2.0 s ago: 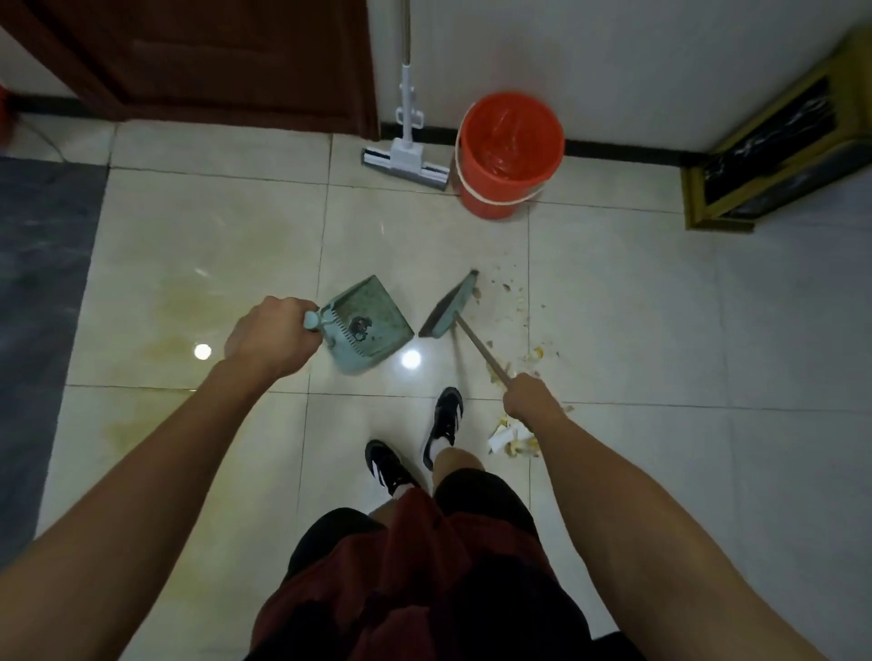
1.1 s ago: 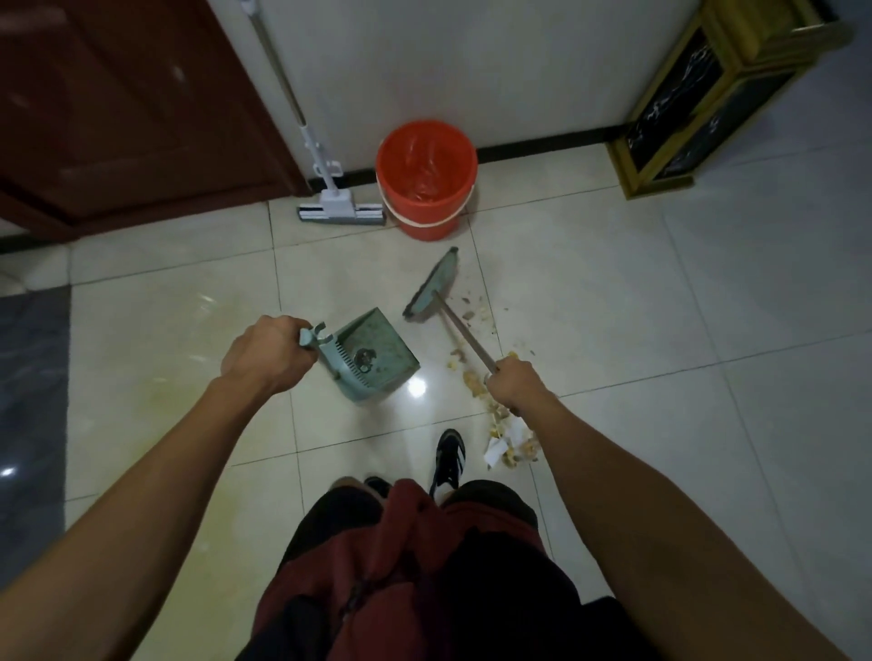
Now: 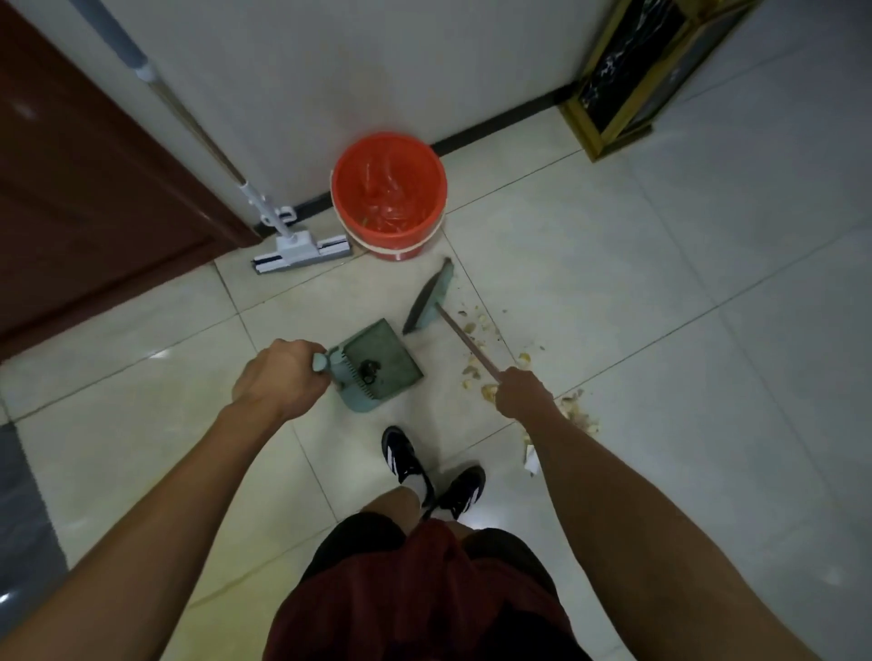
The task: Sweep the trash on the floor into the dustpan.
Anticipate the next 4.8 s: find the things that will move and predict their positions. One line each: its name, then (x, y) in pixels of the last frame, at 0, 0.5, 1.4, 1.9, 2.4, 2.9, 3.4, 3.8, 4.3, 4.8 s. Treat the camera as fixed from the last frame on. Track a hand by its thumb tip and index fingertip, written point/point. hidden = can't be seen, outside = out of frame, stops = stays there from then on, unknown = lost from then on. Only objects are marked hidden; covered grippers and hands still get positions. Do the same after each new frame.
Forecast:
green long-handled dustpan: (373, 365) (460, 397) (417, 468) (376, 473) (507, 447) (572, 428) (567, 326) (565, 320) (554, 371) (560, 370)
green broom with yellow handle tip: (441, 312) (557, 385) (474, 410) (461, 423) (575, 449) (634, 431) (610, 359) (612, 405) (639, 409) (670, 444)
pile of food scraps and paper: (531, 395) (587, 440) (574, 462) (574, 462) (609, 473) (635, 484) (626, 425) (598, 428) (583, 437) (583, 437)
left hand: (322, 372)/(324, 378) (411, 402)/(409, 403) (346, 466)/(342, 470) (321, 476)/(315, 482) (462, 430)/(457, 432) (527, 401)/(525, 401) (537, 291)/(528, 294) (543, 286)/(543, 288) (538, 333)/(539, 331) (545, 332)/(546, 329)
right hand: (506, 391)/(509, 387) (591, 493)/(590, 487) (532, 501)/(530, 496) (529, 516)/(526, 507) (622, 540)/(620, 532) (662, 534)/(659, 522) (598, 455)/(595, 451) (577, 495)/(574, 495) (531, 528)/(535, 533) (559, 508)/(556, 507)

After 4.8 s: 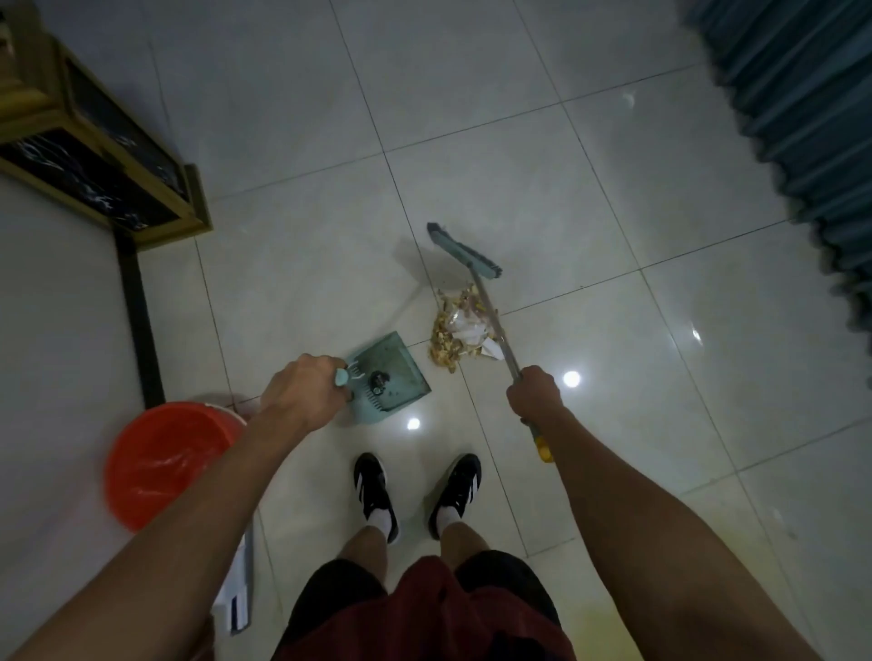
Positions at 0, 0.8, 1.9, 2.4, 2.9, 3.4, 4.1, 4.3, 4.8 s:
green long-handled dustpan: (386, 377) (406, 356) (350, 391) (308, 395) (285, 389) (335, 404) (397, 419) (400, 413) (369, 419)
green broom with yellow handle tip: (477, 277) (480, 340) (391, 367) (356, 315) (358, 321) (420, 371) (519, 345) (512, 359) (422, 411)
pile of food scraps and paper: (463, 328) (454, 329) (369, 373) (330, 379) (313, 378) (352, 391) (402, 402) (403, 398) (382, 402)
left hand: (343, 389)/(342, 384) (356, 371)/(359, 376) (312, 397)/(314, 393) (261, 402)/(256, 408) (238, 391)/(232, 400) (287, 402)/(287, 405) (351, 408)/(347, 411) (350, 408)/(345, 412) (324, 412)/(325, 417)
right hand: (519, 391)/(519, 390) (508, 427)/(508, 417) (463, 486)/(468, 445) (404, 415)/(417, 386) (401, 411)/(404, 405) (470, 472)/(472, 468) (545, 467)/(544, 461) (535, 462)/(539, 455) (450, 515)/(455, 512)

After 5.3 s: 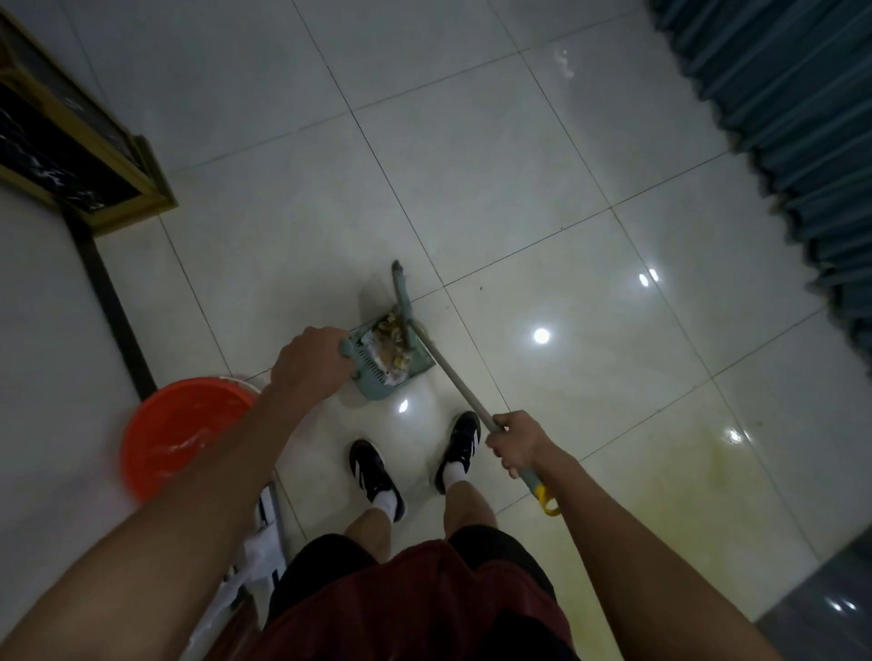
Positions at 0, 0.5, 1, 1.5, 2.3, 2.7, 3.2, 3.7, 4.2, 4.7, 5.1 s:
green long-handled dustpan: (387, 356) (331, 370) (333, 363) (349, 367) (407, 343) (410, 335) (400, 346) (341, 375) (354, 365) (400, 350) (407, 342)
green broom with yellow handle tip: (416, 328) (392, 294) (383, 304) (415, 327) (492, 299) (509, 272) (476, 326) (406, 309) (446, 332) (510, 291) (484, 329)
pile of food scraps and paper: (388, 349) (331, 364) (337, 356) (352, 358) (408, 337) (413, 330) (402, 340) (344, 368) (356, 359) (402, 344) (408, 337)
left hand: (346, 363)/(343, 365) (285, 368)/(281, 372) (275, 367)/(276, 370) (287, 365)/(287, 373) (358, 338)/(358, 341) (347, 344)/(350, 350) (336, 355)/(338, 359) (280, 382)/(276, 392) (304, 375)/(297, 379) (357, 345)/(351, 348) (360, 334)/(359, 338)
right hand: (495, 444)/(491, 431) (453, 396)/(452, 389) (442, 392)/(440, 377) (493, 412)/(492, 412) (546, 399)/(539, 386) (523, 345)/(514, 345) (480, 428)/(474, 433) (448, 414)/(450, 409) (486, 430)/(482, 430) (536, 423)/(535, 411) (520, 436)/(525, 431)

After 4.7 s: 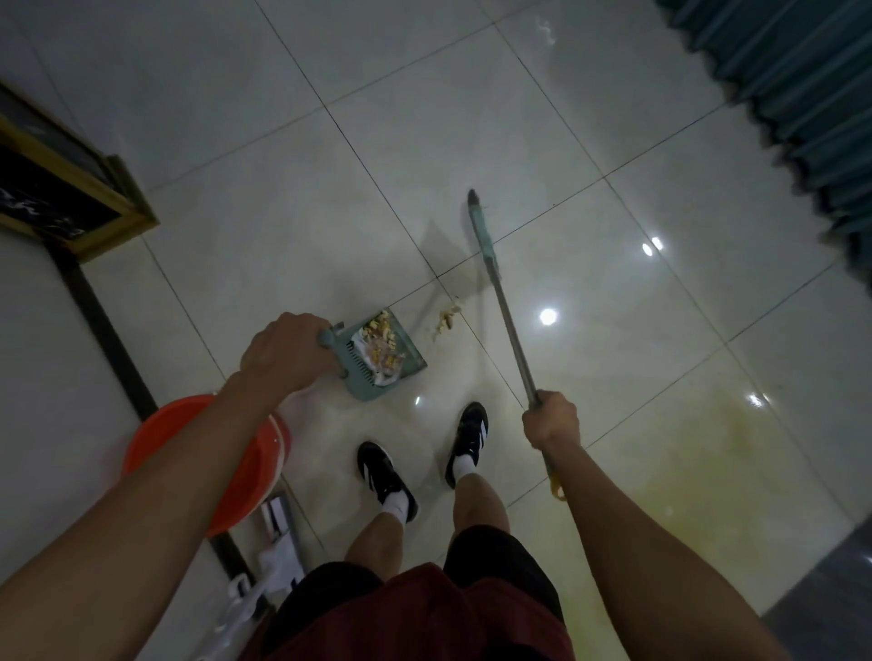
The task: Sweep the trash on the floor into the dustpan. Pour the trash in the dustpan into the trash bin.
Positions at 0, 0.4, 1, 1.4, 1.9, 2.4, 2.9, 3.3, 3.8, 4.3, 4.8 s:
green long-handled dustpan: (377, 354) (385, 345) (364, 362) (323, 364) (308, 312) (303, 265) (209, 272) (233, 200) (291, 212) (266, 366) (222, 452)
green broom with yellow handle tip: (495, 278) (471, 321) (388, 321) (398, 299) (381, 231) (340, 201) (247, 186) (249, 170) (262, 179) (257, 260) (240, 280)
pile of food scraps and paper: (379, 348) (387, 339) (358, 356) (318, 360) (299, 302) (297, 251) (190, 257) (220, 165) (291, 163) (261, 332) (212, 435)
left hand: (330, 353)/(324, 357) (334, 342)/(333, 346) (313, 364)/(308, 367) (269, 372)/(264, 382) (244, 339)/(244, 340) (233, 330)/(239, 338) (157, 345)/(171, 345) (236, 295)/(243, 299) (320, 332)/(326, 339) (332, 486)/(316, 504) (279, 503)/(255, 506)
right hand: (534, 416)/(533, 402) (518, 430)/(524, 425) (486, 448)/(480, 452) (496, 412)/(491, 416) (484, 318)/(484, 328) (449, 241)/(450, 248) (366, 200)/(366, 200) (329, 140)/(337, 143) (318, 130)/(318, 136) (310, 193)/(312, 194) (294, 228)/(292, 228)

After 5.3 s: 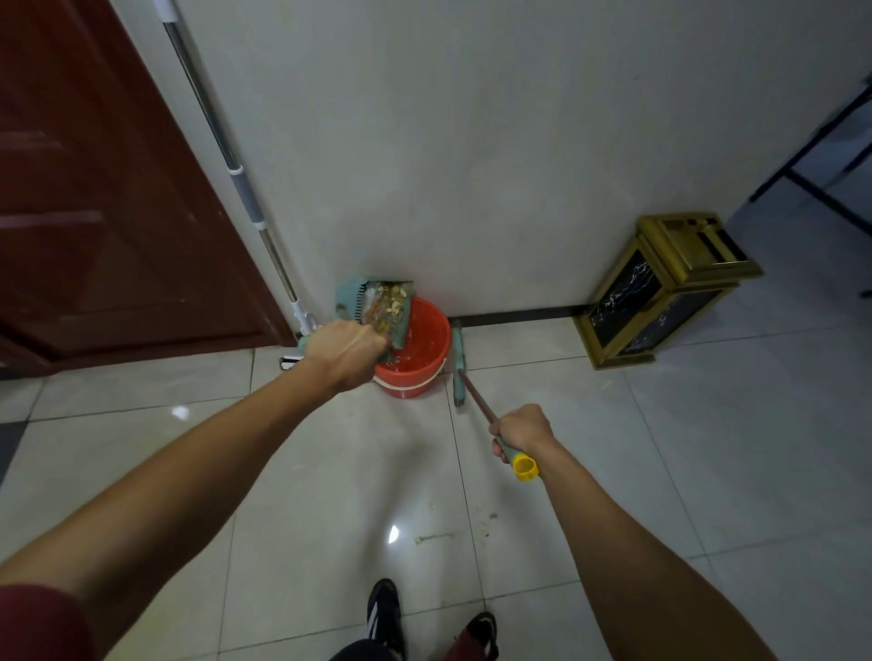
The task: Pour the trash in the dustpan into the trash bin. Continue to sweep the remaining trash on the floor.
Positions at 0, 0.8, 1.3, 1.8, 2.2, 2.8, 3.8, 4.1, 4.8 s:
green long-handled dustpan: (376, 311) (390, 322) (406, 325) (401, 311) (417, 349) (431, 360) (323, 513) (268, 643) outside
green broom with yellow handle tip: (465, 379) (473, 381) (483, 386) (486, 392) (481, 397) (486, 404) (443, 531) (385, 601) (410, 635)
pile of food scraps and paper: (388, 311) (409, 350) (414, 366) stops
left hand: (368, 352)/(374, 345) (386, 379)/(394, 377) (404, 403)/(400, 400) (405, 401)/(406, 396) (412, 429)/(411, 423) (433, 428)/(429, 417) (270, 586)/(279, 564) outside outside
right hand: (494, 432)/(499, 436) (502, 437)/(504, 441) (509, 445)/(510, 447) (511, 453)/(513, 455) (515, 464)/(514, 469) (523, 478)/(521, 481) (497, 598)/(503, 599) (458, 657)/outside outside

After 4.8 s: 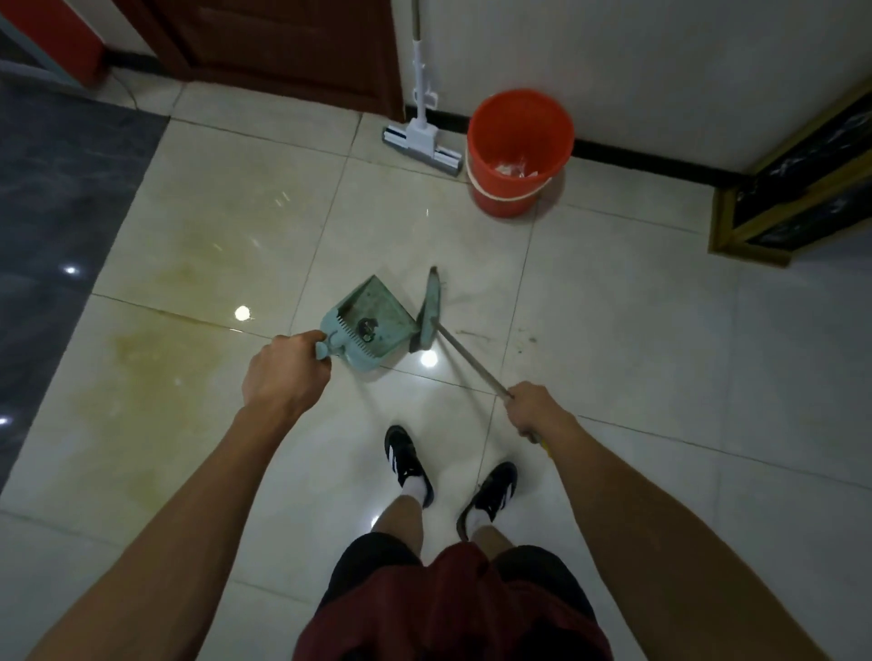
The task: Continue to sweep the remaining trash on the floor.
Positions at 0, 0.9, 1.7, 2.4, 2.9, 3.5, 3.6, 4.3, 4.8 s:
green long-handled dustpan: (369, 323) (495, 363) (465, 347) (487, 340) (475, 351) (422, 358) (414, 358) (365, 361) (354, 364)
green broom with yellow handle tip: (439, 326) (580, 320) (579, 289) (550, 347) (505, 342) (467, 348) (448, 355) (428, 346) (405, 341)
left hand: (318, 355)/(324, 357) (434, 357)/(433, 364) (428, 332)/(425, 336) (453, 313)/(451, 316) (437, 323)/(436, 324) (370, 337)/(371, 340) (366, 337)/(366, 342) (316, 345)/(317, 345) (310, 338)/(312, 335)
right hand: (514, 402)/(511, 410) (621, 423)/(605, 427) (535, 450)/(547, 437) (544, 455)/(546, 451) (523, 471)/(522, 453) (488, 458)/(487, 450) (479, 470)/(472, 460) (460, 453)/(467, 441) (460, 471)/(451, 455)

